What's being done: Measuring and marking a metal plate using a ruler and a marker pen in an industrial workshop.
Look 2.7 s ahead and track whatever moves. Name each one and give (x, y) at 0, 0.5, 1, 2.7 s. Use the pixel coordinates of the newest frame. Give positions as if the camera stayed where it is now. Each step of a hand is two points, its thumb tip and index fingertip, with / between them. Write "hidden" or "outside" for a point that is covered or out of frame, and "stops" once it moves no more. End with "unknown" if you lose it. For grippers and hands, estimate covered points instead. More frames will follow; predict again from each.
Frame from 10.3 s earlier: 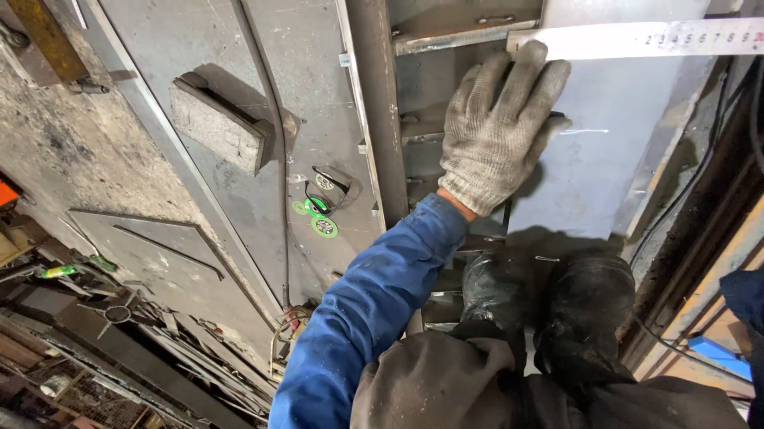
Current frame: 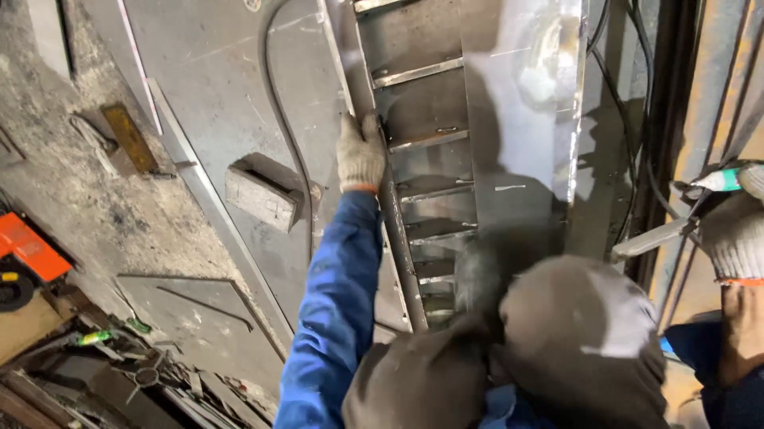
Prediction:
left hand: (368, 112)/(351, 109) (384, 156)/(374, 161) (397, 208)/(381, 196) (490, 111)/(486, 110)

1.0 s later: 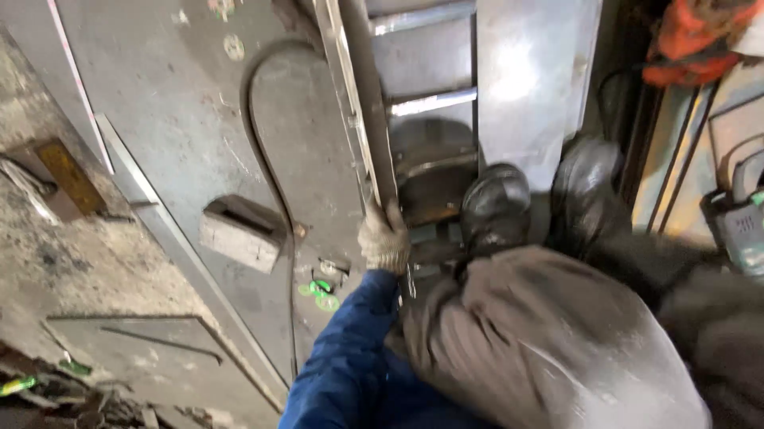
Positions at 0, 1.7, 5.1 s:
steel ruler: hidden (549, 81) (593, 72)
left hand: (392, 199)/(373, 187) (485, 88)/(478, 90) (479, 88)/(474, 101)
right hand: (499, 406)/(508, 403) (616, 87)/(629, 81) unknown

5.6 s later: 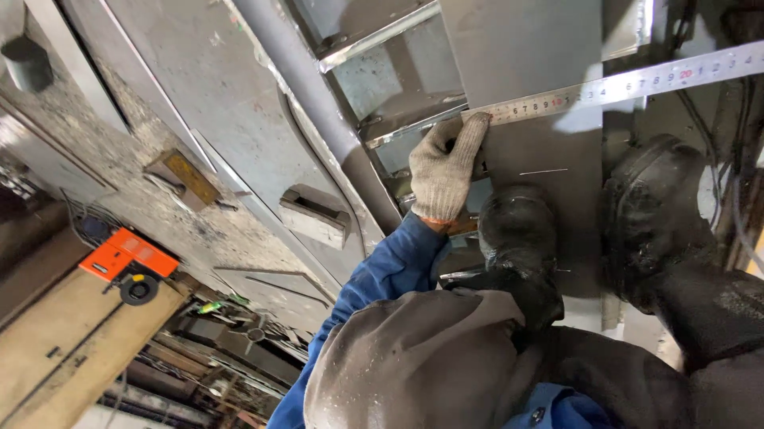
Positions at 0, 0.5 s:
steel ruler: (627, 86) (500, 112)

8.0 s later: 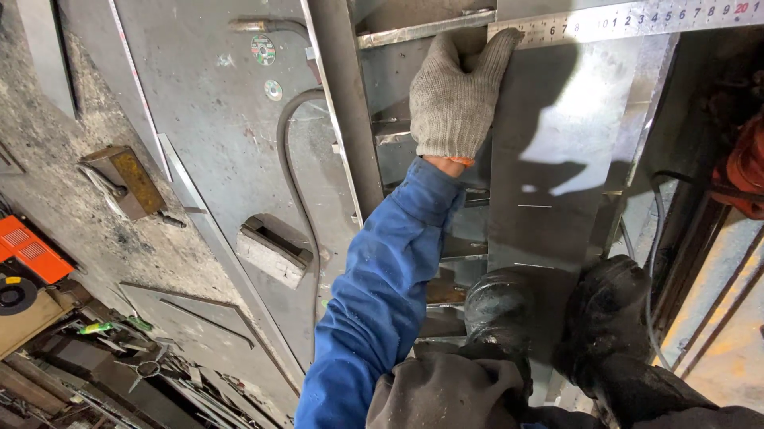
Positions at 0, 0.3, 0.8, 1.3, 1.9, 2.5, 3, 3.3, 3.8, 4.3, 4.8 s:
steel ruler: (633, 20) (647, 15) (656, 13) (660, 22) (673, 42) (608, 115) (653, 104) (655, 101) (648, 99) (629, 102) (622, 103)
green marker pen: hidden hidden hidden hidden (660, 422) (686, 138) (677, 122) (682, 119) (679, 119) stops
left hand: (512, 41)/(480, 33) (511, 35)/(491, 38) (503, 32)/(485, 37) (498, 41)/(481, 41) (513, 53)/(497, 48) (502, 117)/(490, 117) stops

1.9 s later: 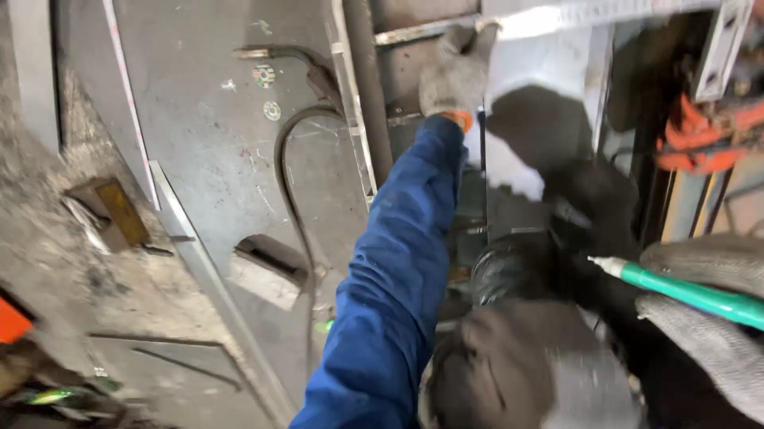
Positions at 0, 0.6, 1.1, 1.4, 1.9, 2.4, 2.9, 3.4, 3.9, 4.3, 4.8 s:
steel ruler: (615, 11) (578, 63) (610, 54) (612, 51) (606, 51) (592, 55) (587, 57) (623, 41) (602, 48) (604, 46) (523, 76)
green marker pen: (680, 290) (642, 65) (631, 66) (634, 62) (632, 62) (629, 61) (630, 64) (553, 47) (516, 62) (519, 59) (570, 46)
left hand: (493, 34)/(478, 37) (495, 76)/(482, 86) (493, 84)/(480, 92) (496, 81)/(483, 87) (494, 82)/(481, 87) (492, 85)/(480, 87) stops
right hand: (645, 281)/(643, 250) (631, 64)/(624, 60) (624, 66)/(618, 61) (628, 69)/(623, 61) (623, 69)/(621, 63) (620, 68)/(613, 63) (622, 68)/(617, 67) (537, 59)/(546, 40) (505, 75)/(510, 55) (514, 70)/(514, 55) (563, 66)/(563, 50)

